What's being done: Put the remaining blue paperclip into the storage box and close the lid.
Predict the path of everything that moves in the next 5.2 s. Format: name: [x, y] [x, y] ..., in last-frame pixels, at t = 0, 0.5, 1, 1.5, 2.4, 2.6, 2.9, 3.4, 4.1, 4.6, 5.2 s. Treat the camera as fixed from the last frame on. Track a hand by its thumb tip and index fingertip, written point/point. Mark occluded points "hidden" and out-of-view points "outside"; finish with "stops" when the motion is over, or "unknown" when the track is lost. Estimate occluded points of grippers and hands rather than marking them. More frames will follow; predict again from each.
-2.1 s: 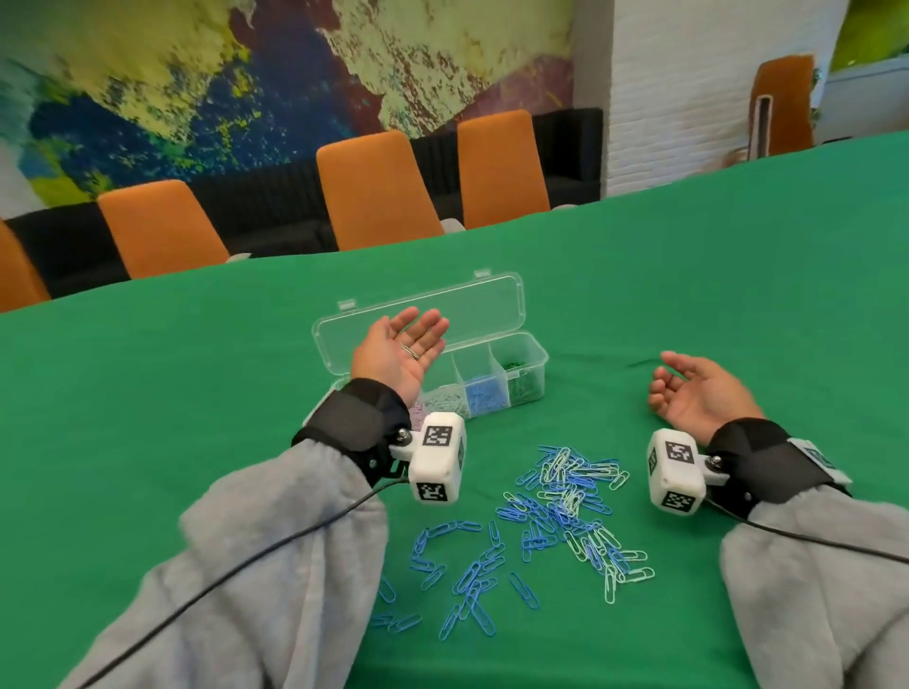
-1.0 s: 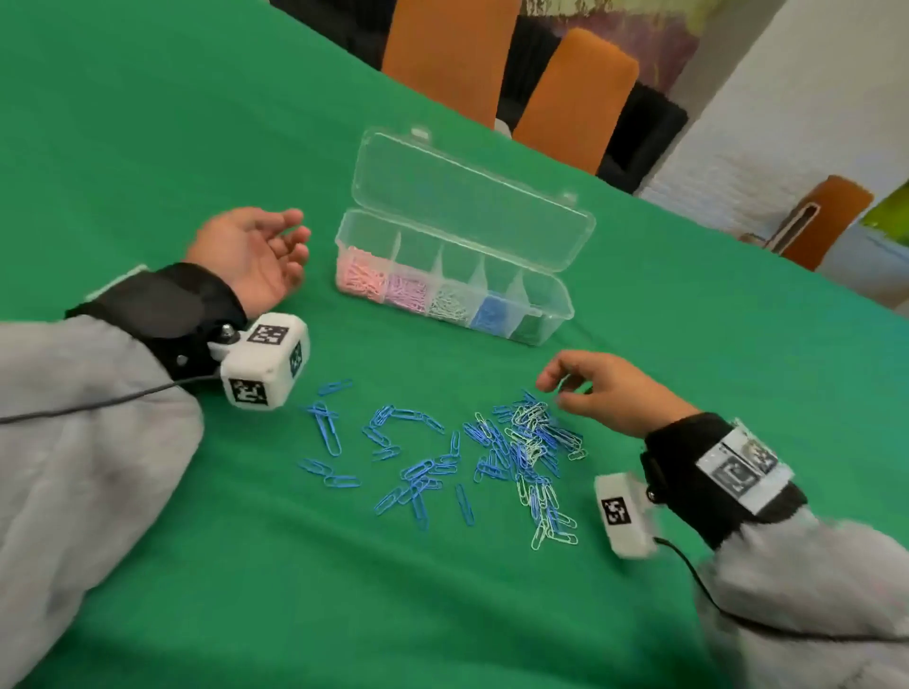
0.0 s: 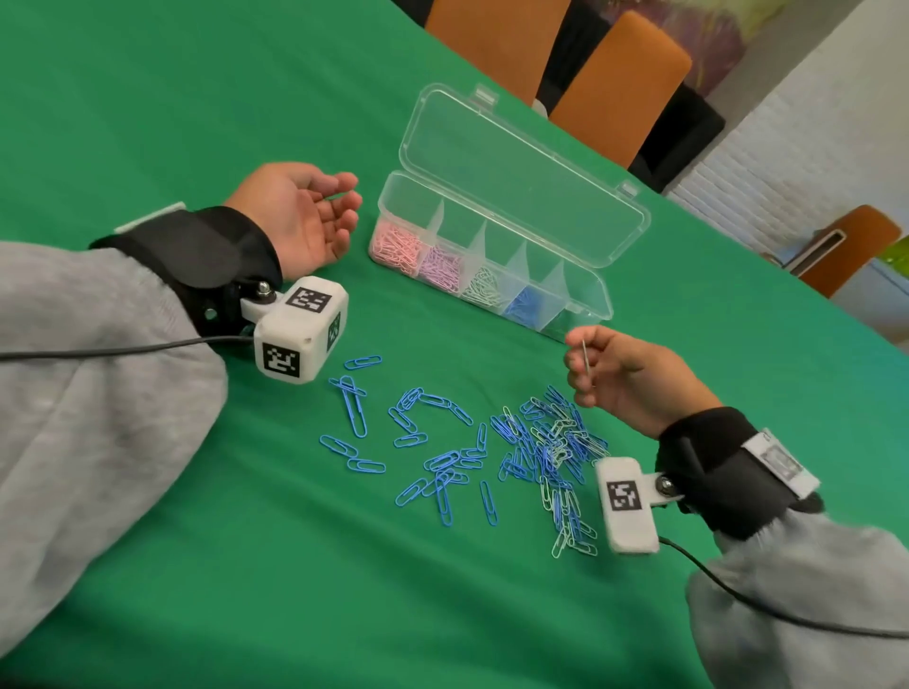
bunch of white paperclips: [585, 355] [563, 386] [582, 372] [528, 391] [584, 394] [576, 408] [585, 406] [576, 400] [565, 391] [556, 229] hidden
left hand: [335, 191]/[351, 182] [337, 194]/[358, 190] [338, 197]/[359, 193] [339, 199]/[362, 196] [346, 203]/[368, 203] stops
right hand: [577, 373]/[566, 349] [546, 402]/[552, 403] [564, 370]/[578, 356] [498, 412]/[518, 413] [568, 416]/[563, 408] [555, 427]/[564, 411] [555, 426]/[575, 414] [559, 417]/[563, 395] [554, 409]/[565, 412] [565, 213]/[556, 197] [560, 407]/[548, 399]

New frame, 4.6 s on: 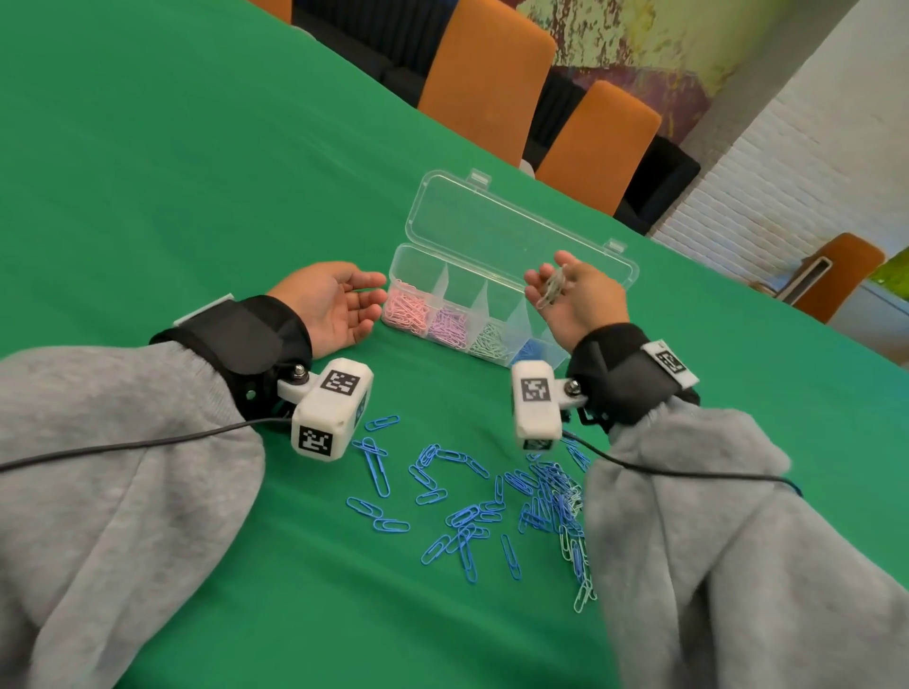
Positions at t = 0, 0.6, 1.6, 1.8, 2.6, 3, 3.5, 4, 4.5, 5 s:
right hand: [559, 272]/[550, 258] [572, 454]/[560, 446] [551, 441]/[559, 454] [551, 423]/[554, 433] [548, 473]/[554, 471] [570, 444]/[558, 428] [562, 445]/[542, 426] [552, 440]/[553, 426] [549, 420]/[551, 415] [524, 414]/[535, 403]

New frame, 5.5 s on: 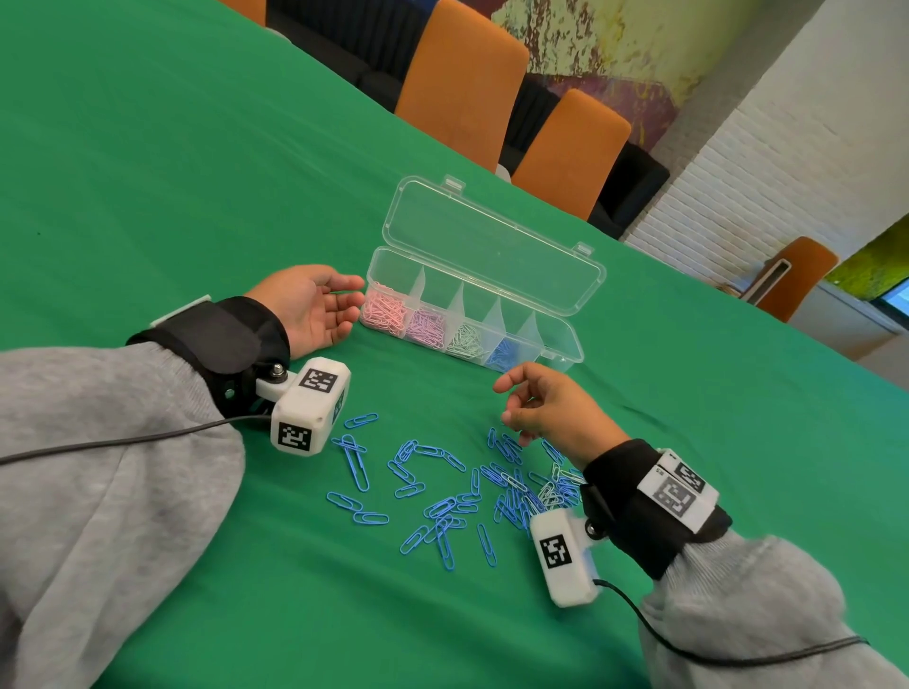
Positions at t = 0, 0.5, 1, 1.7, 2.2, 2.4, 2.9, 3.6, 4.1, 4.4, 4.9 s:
bunch of white paperclips: hidden hidden hidden hidden [568, 448] [578, 474] [577, 478] [577, 482] [611, 433] [597, 454] [580, 463]
right hand: [503, 417]/[499, 394] [484, 444]/[497, 437] [490, 456]/[514, 453] [510, 476]/[523, 474] [562, 430]/[554, 427] [554, 456]/[562, 454] [545, 510]/[546, 496] [551, 496]/[570, 498] [622, 442]/[597, 411] [585, 438]/[577, 433] [547, 497]/[555, 489]

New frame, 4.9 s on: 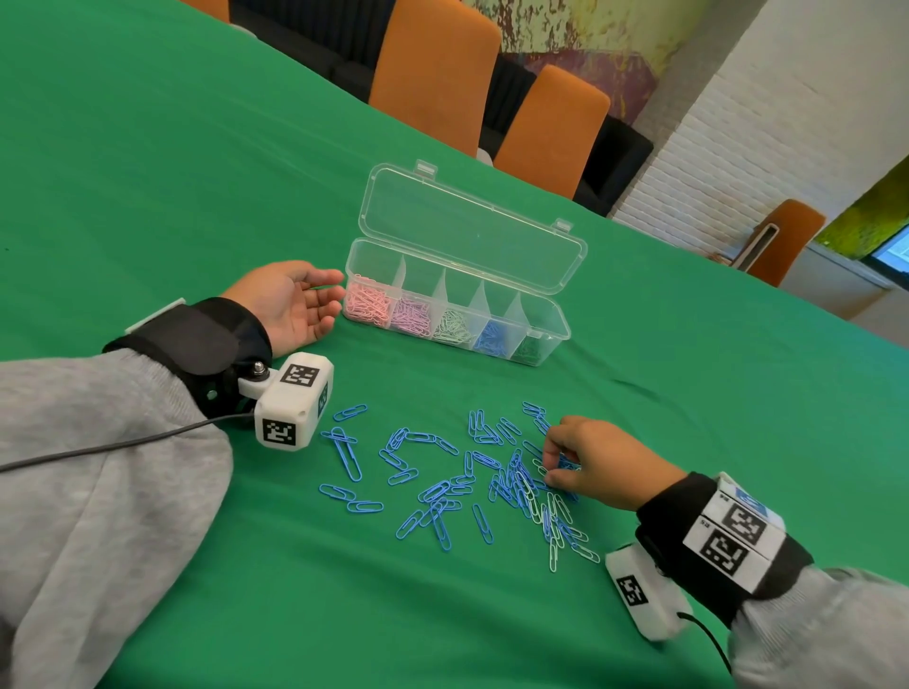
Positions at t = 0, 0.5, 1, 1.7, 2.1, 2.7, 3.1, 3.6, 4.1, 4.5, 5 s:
bunch of white paperclips: [571, 438] [560, 446] [562, 348] hidden hidden hidden hidden hidden hidden hidden hidden
linked white paperclips: hidden hidden hidden hidden hidden hidden [572, 456] [569, 454] [572, 437] [560, 370] hidden
right hand: [541, 474]/[548, 465] [559, 451]/[569, 459] [556, 344]/[548, 320] [541, 302]/[534, 285] [593, 481]/[581, 469] [584, 475]/[582, 470] [588, 466]/[579, 460] [581, 458]/[580, 459] [587, 443]/[589, 450] [559, 369]/[562, 373] [474, 268]/[481, 264]

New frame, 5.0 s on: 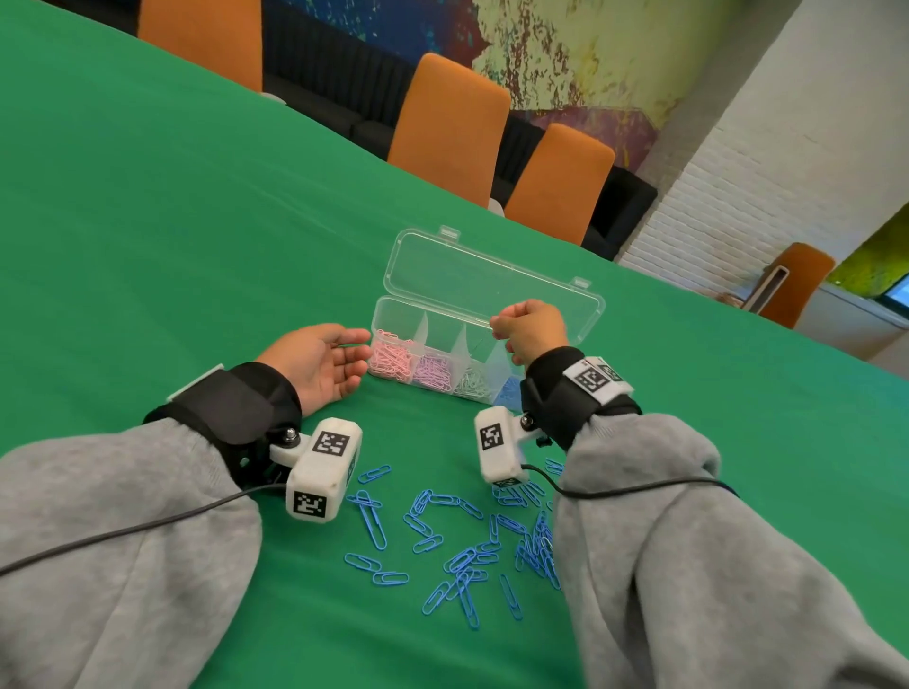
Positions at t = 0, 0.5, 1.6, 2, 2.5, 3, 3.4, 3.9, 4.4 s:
bunch of white paperclips: hidden hidden hidden hidden hidden hidden hidden [581, 570] [628, 533]
right hand: [494, 324]/[501, 322] [555, 432]/[556, 425] [564, 499]/[563, 495] [567, 460]/[573, 462] [541, 314]/[544, 308] [590, 603]/[568, 585] [593, 554]/[588, 543] [579, 560]/[593, 564] [630, 550]/[605, 515]

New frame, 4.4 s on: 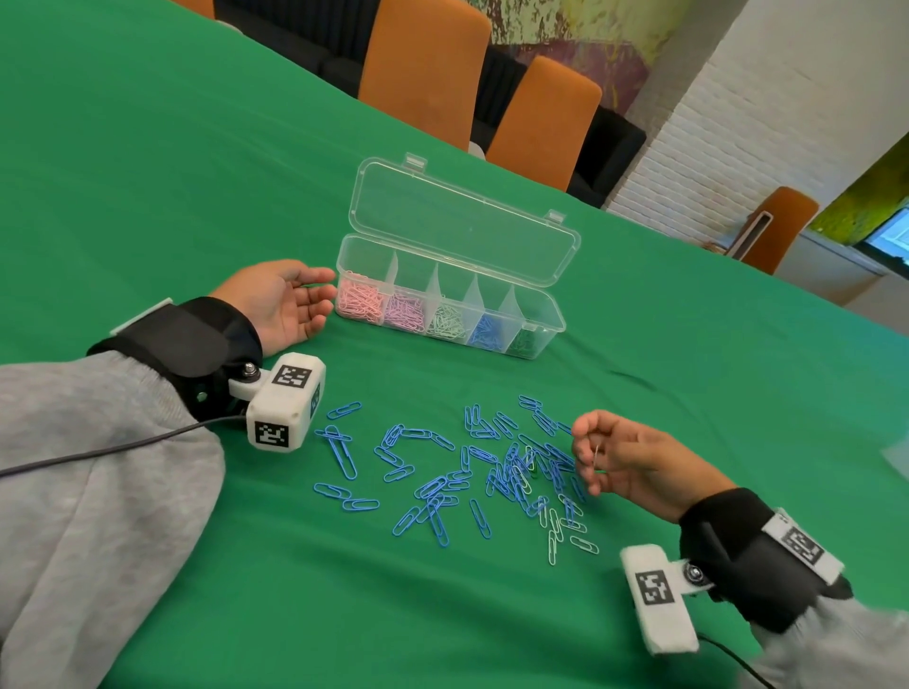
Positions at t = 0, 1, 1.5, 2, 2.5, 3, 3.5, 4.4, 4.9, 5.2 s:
bunch of white paperclips: [595, 456] [581, 501] [574, 522] [591, 457] [498, 268] hidden hidden hidden hidden hidden
white paperclip: [552, 551] [552, 551] [552, 551] [552, 551] [552, 551] [552, 551] [552, 561] [559, 435] [562, 372] hidden
right hand: [596, 471]/[575, 442] [584, 520]/[569, 500] [572, 525]/[584, 524] [584, 467]/[600, 465] [496, 265]/[503, 275] [500, 290]/[495, 284] [557, 566]/[549, 552] [544, 497]/[561, 504] [547, 382]/[565, 392] [481, 259]/[489, 273]

